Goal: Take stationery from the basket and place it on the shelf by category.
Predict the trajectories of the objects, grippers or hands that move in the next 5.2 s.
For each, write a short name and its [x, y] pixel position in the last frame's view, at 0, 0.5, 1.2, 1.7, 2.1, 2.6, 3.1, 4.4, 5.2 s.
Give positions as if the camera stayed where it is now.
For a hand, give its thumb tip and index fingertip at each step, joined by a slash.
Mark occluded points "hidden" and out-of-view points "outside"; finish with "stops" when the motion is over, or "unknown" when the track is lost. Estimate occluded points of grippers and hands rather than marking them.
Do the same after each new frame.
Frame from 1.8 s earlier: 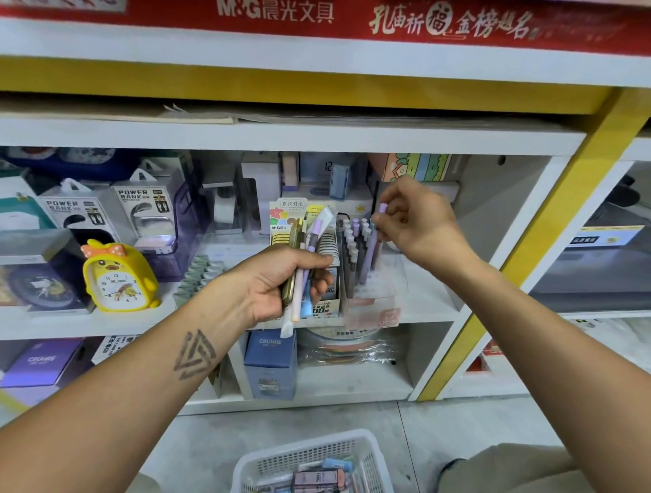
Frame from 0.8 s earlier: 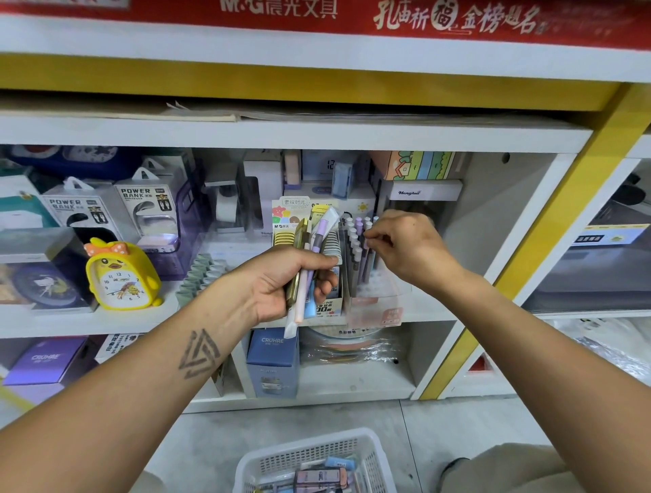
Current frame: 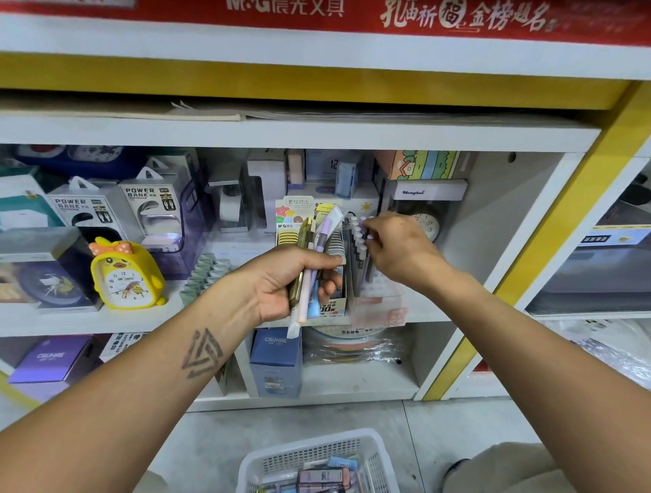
bunch of pens and refill cases: [308, 269] [305, 269] [307, 270] [306, 271] [307, 274] [235, 258] [148, 261] [143, 279] [225, 281]
small white refill case: [332, 220] [328, 220] [332, 222] [331, 222] [334, 231] [304, 227] [240, 243] [223, 265] hidden
yellow pencil lead case: hidden hidden hidden hidden [324, 225] [241, 223] [149, 225] [149, 237] [301, 222]
purple mechanical pencil: [316, 258] [313, 258] [316, 259] [315, 259] [317, 262] [239, 251] [152, 252] [149, 273] [236, 260]
pale pink mechanical pencil: [305, 293] [301, 293] [303, 295] [303, 295] [303, 300] [237, 282] [153, 287] [148, 302] [228, 298]
left hand: [342, 268]/[339, 270] [338, 268]/[335, 271] [343, 271]/[339, 272] [341, 271]/[337, 273] [343, 277]/[338, 275] [263, 255]/[259, 256] [183, 255]/[180, 255] [181, 271]/[177, 276] [262, 276]/[251, 277]
right hand: [374, 236]/[369, 238] [377, 221]/[365, 224] [380, 220]/[369, 225] [370, 230]/[368, 236] [342, 215]/[345, 214] [312, 212]/[311, 207] [247, 229]/[242, 223] [246, 254]/[230, 256] [315, 202]/[315, 194]

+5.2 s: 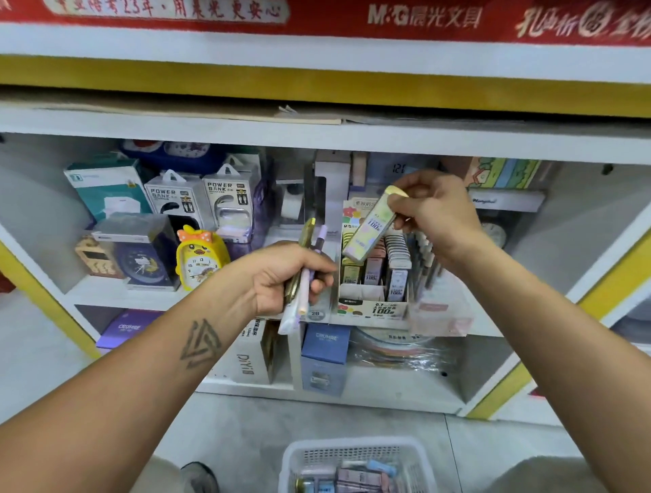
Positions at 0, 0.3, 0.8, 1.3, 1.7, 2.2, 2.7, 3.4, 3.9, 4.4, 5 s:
bunch of pens and refill cases: [302, 274] [299, 270] [299, 273] [317, 278] [340, 289] [370, 288] [372, 288] [360, 262] [368, 254] [397, 275] [396, 279]
yellow pencil lead case: [373, 224] [358, 244] [351, 259] hidden hidden hidden hidden hidden hidden hidden hidden
purple mechanical pencil: [313, 256] [306, 254] [310, 260] [334, 266] [433, 239] [443, 258] [436, 267] hidden hidden hidden hidden
pale pink mechanical pencil: [304, 291] [301, 285] [302, 291] [318, 294] [331, 317] [364, 313] [368, 309] [380, 290] [464, 269] [471, 253] [461, 257]
small white refill case: hidden hidden hidden hidden [345, 303] [375, 303] [377, 296] [376, 275] [376, 260] [402, 282] [399, 286]
small blue refill case: hidden hidden hidden hidden [355, 306] [383, 301] [387, 296] [386, 274] [386, 258] [415, 284] [412, 287]
yellow pencil lead case: hidden hidden hidden hidden hidden hidden hidden hidden [347, 228] [385, 252] [384, 255]
left hand: [334, 273]/[328, 273] [328, 267]/[322, 268] [335, 271]/[326, 269] [353, 277]/[350, 272] [369, 286]/[376, 272] [394, 278]/[395, 263] [395, 273]/[397, 262] [374, 244]/[376, 241] [380, 237]/[377, 225] [413, 261]/[418, 253] [411, 265]/[417, 254]
right hand: [389, 205]/[390, 198] [365, 228]/[366, 220] [355, 246]/[358, 244] [344, 235]/[347, 236] [444, 199]/[448, 194] [446, 235]/[449, 230] [440, 245]/[447, 248] [367, 288]/[385, 260] [464, 279]/[438, 203] [479, 230]/[478, 213] [473, 236]/[471, 236]

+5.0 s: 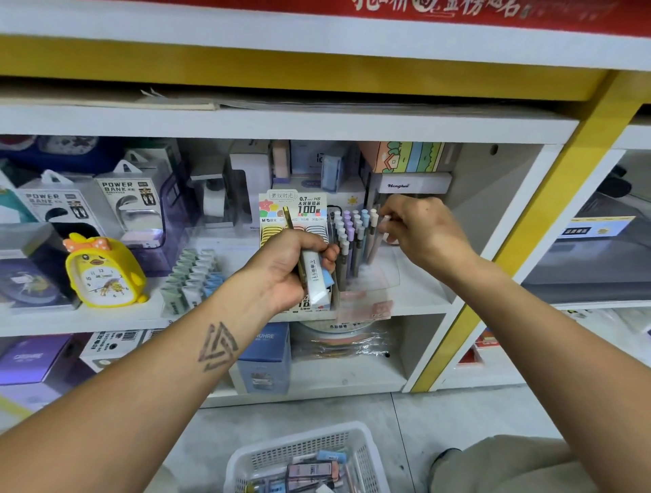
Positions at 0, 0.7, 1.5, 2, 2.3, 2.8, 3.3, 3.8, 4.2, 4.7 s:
bunch of pens and refill cases: [310, 270] [305, 268] [235, 243] [160, 252] [130, 259] [113, 262] [121, 262] [127, 248] hidden hidden
small white refill case: [314, 278] [310, 275] [246, 251] [223, 241] [213, 240] [204, 234] [201, 247] hidden hidden hidden
small blue refill case: [327, 276] [322, 276] [251, 250] [158, 266] [124, 270] [109, 269] [114, 269] [121, 251] [161, 235] [185, 259]
yellow pencil lead case: [296, 247] [292, 243] [210, 223] [144, 231] [110, 241] [91, 248] [98, 247] [101, 232] [133, 228] [159, 238]
left hand: [325, 255]/[328, 243] [322, 253]/[323, 240] [249, 226]/[254, 220] [180, 228]/[176, 227] [143, 257]/[146, 238] [123, 263]/[137, 235] [133, 258]/[141, 230] [138, 241]/[140, 213] [173, 224]/[175, 216] [191, 257]/[201, 236]
right hand: [385, 220]/[384, 221] [379, 223]/[382, 221] [254, 282]/[261, 245] [232, 239]/[223, 237] [228, 231]/[216, 214] [224, 228]/[210, 221] [222, 239]/[210, 243] [176, 228]/[170, 233] [197, 247]/[198, 242] [188, 224]/[183, 216]

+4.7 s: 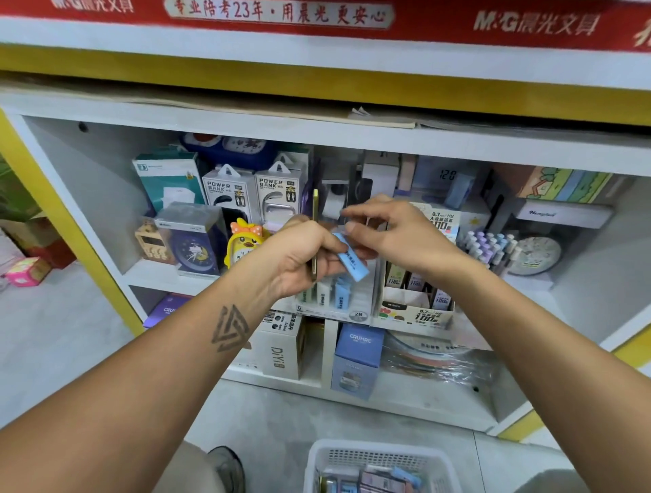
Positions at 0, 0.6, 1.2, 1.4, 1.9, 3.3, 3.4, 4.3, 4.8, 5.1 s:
small blue refill case: [350, 257] [351, 242] [343, 269] [342, 272] [344, 272] hidden hidden hidden hidden hidden
yellow pencil lead case: [314, 234] [286, 241] [306, 252] [307, 252] [321, 254] [400, 269] stops
left hand: [342, 255]/[344, 237] [331, 225]/[309, 236] [300, 245]/[311, 242] [303, 246]/[313, 242] [317, 252]/[333, 239] [372, 299]/[383, 296] [372, 316]/[379, 318] outside/[381, 483] outside outside
right hand: [348, 226]/[341, 218] [361, 233]/[355, 228] [352, 262]/[354, 265] [355, 264]/[354, 268] [362, 235]/[351, 231] [428, 268]/[407, 258] [426, 292]/[405, 285] outside outside outside

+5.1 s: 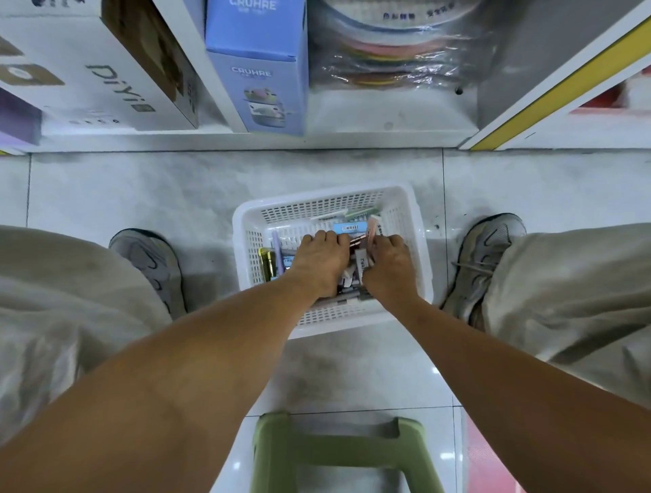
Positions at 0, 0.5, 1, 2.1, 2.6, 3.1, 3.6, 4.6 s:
bunch of lead cases and pencils: [349, 252] [347, 248] [331, 238] hidden hidden hidden hidden hidden
white mechanical pencil: hidden hidden hidden [351, 125] hidden outside hidden hidden
left hand: [324, 279]/[336, 246] [322, 266]/[333, 233] [346, 254]/[353, 227] unknown
right hand: [377, 269]/[377, 247] [381, 260]/[375, 237] [392, 250]/[377, 230] unknown

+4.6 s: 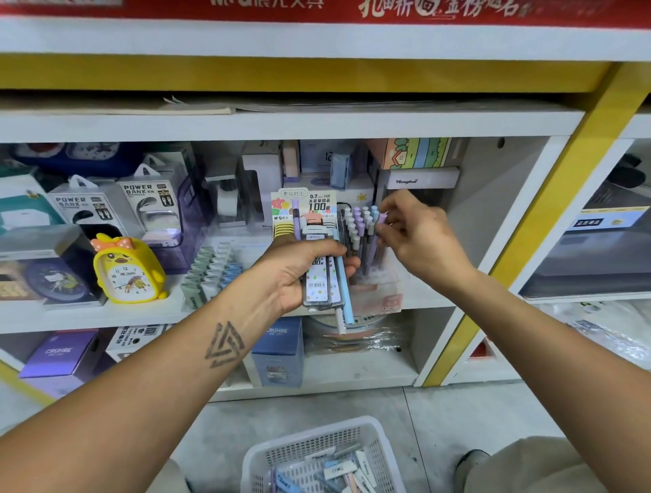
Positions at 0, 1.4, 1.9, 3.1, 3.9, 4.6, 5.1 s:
light blue mechanical pencil: [344, 288] [379, 255] [391, 226] hidden hidden hidden hidden
white mechanical pencil: [340, 317] [334, 323] [336, 325] [356, 251] [358, 264] hidden hidden
pink-capped pencil lead case: [314, 222] [320, 225] [328, 220] [322, 216] [309, 230] [338, 230] [345, 232]
left hand: [347, 259]/[346, 248] [352, 265]/[352, 255] [358, 267]/[359, 252] [353, 254]/[356, 244] [336, 258]/[332, 254] [353, 264]/[353, 256] [350, 264]/[358, 258]
right hand: [379, 226]/[381, 212] [395, 206]/[390, 207] [408, 187]/[413, 181] [361, 226]/[361, 234] [362, 244]/[370, 240] [353, 218]/[352, 223] [354, 219]/[358, 220]

